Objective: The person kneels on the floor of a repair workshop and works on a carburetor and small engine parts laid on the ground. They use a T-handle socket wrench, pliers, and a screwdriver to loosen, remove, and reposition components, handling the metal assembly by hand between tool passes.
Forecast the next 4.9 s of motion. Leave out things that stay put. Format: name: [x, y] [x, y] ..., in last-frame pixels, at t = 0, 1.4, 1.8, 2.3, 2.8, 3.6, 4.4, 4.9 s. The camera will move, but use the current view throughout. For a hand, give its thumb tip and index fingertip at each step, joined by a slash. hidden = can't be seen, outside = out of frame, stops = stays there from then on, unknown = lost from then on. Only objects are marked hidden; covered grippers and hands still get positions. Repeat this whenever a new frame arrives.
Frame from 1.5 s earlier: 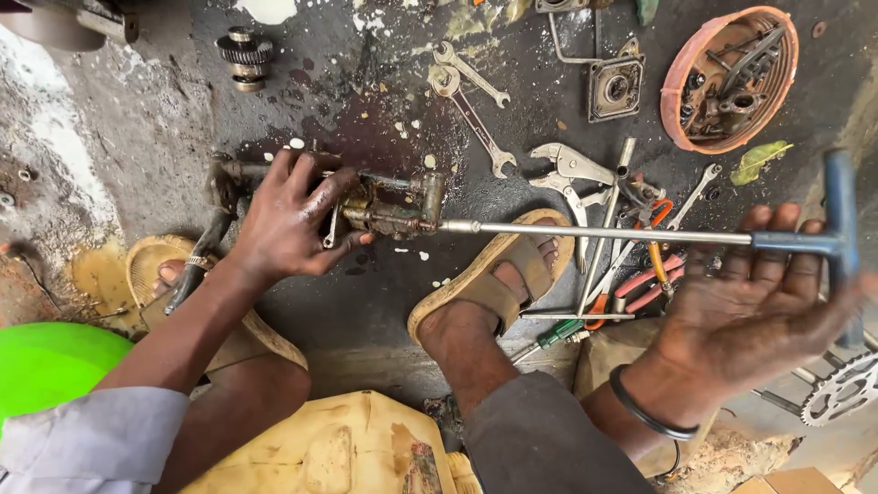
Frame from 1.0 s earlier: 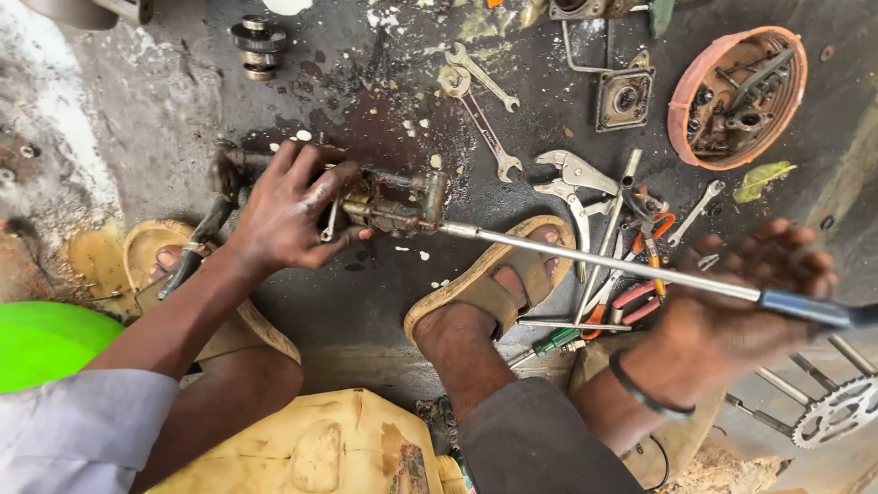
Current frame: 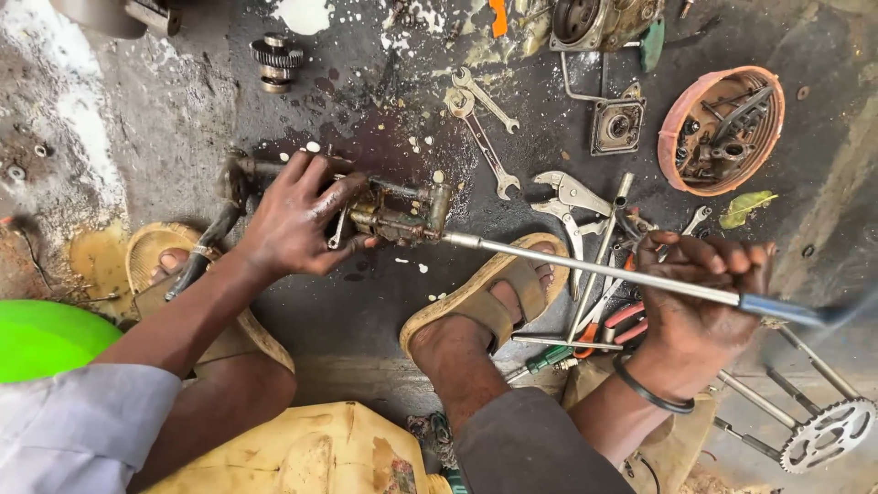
T-handle socket wrench with blue grip: [650, 280] [649, 291] [637, 312] [690, 284] [585, 227] stops
right hand: [787, 262]/[763, 273] [802, 303]/[793, 301] [786, 280]/[756, 336] [832, 330]/[818, 360] [603, 288]/[586, 272] [720, 224]/[730, 215] [436, 248]/[449, 227] [678, 230]/[678, 223]

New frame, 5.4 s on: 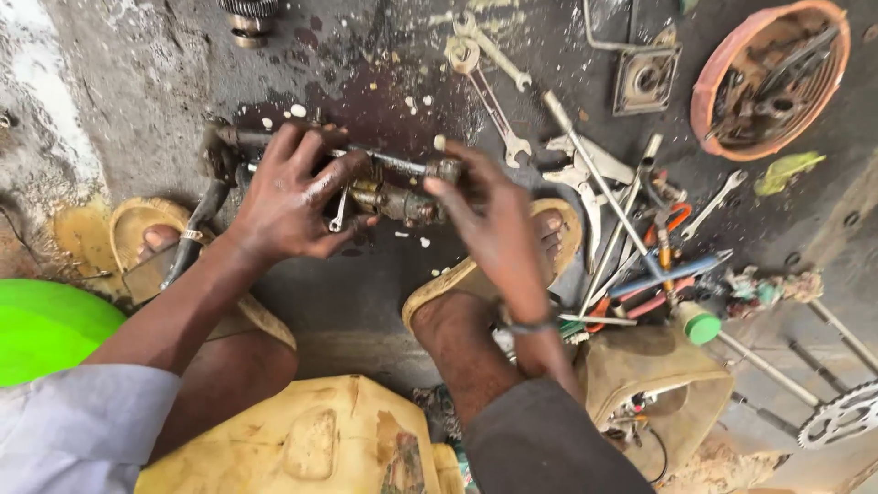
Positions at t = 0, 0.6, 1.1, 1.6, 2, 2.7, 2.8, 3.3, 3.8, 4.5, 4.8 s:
square metal carburetor body: [350, 191] [324, 183] [351, 194] [348, 192] [358, 206] [353, 195] [359, 194] [353, 185] stops
bent metal pipe with black hose: [268, 140] [340, 131] [317, 60] stops
small dark metal end housing: [407, 206] [407, 206] [407, 206] [400, 215] [410, 221] [457, 231] [474, 233] [483, 219] [503, 216] [524, 223] [521, 219]
shiny steel shaft: hidden hidden hidden hidden hidden [413, 216] [425, 219] [424, 205] [435, 203] [449, 206] [442, 202]
left hand: [365, 222]/[361, 154] [352, 211]/[341, 148] [359, 227]/[364, 159] [360, 224]/[357, 158] [360, 238]/[382, 175] [359, 234]/[393, 182] [357, 233]/[393, 182] [364, 226]/[392, 173] [368, 219]/[390, 171] [359, 227]/[387, 171] [360, 224]/[386, 170]
right hand: [440, 186]/[465, 144] [466, 143]/[467, 132] [414, 252]/[425, 167] [381, 249]/[388, 177] [422, 223]/[417, 198] [437, 251]/[447, 227] [446, 258]/[457, 232] [465, 240]/[451, 194] [479, 240]/[476, 200] [501, 242]/[500, 203] [503, 231]/[500, 197]

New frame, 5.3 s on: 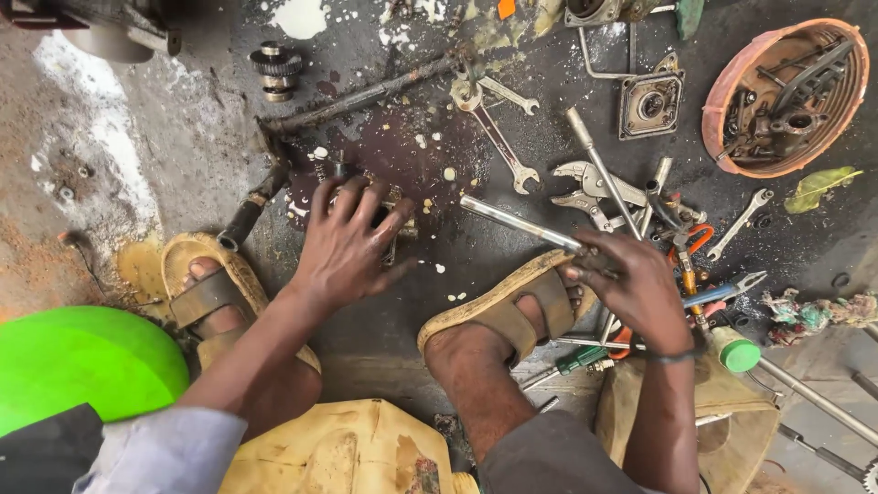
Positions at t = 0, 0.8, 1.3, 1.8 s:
small dark metal end housing: [594, 258] [796, 326] [808, 221] [813, 139]
shiny steel shaft: [521, 225] [406, 254] [537, 194] [523, 205]
left hand: [412, 261]/[407, 199] [390, 267]/[380, 268] [517, 217]/[496, 199] [463, 184]/[468, 177]
right hand: [564, 275]/[571, 236] [735, 322]/[742, 310] [764, 222]/[789, 213] [782, 171]/[846, 125]

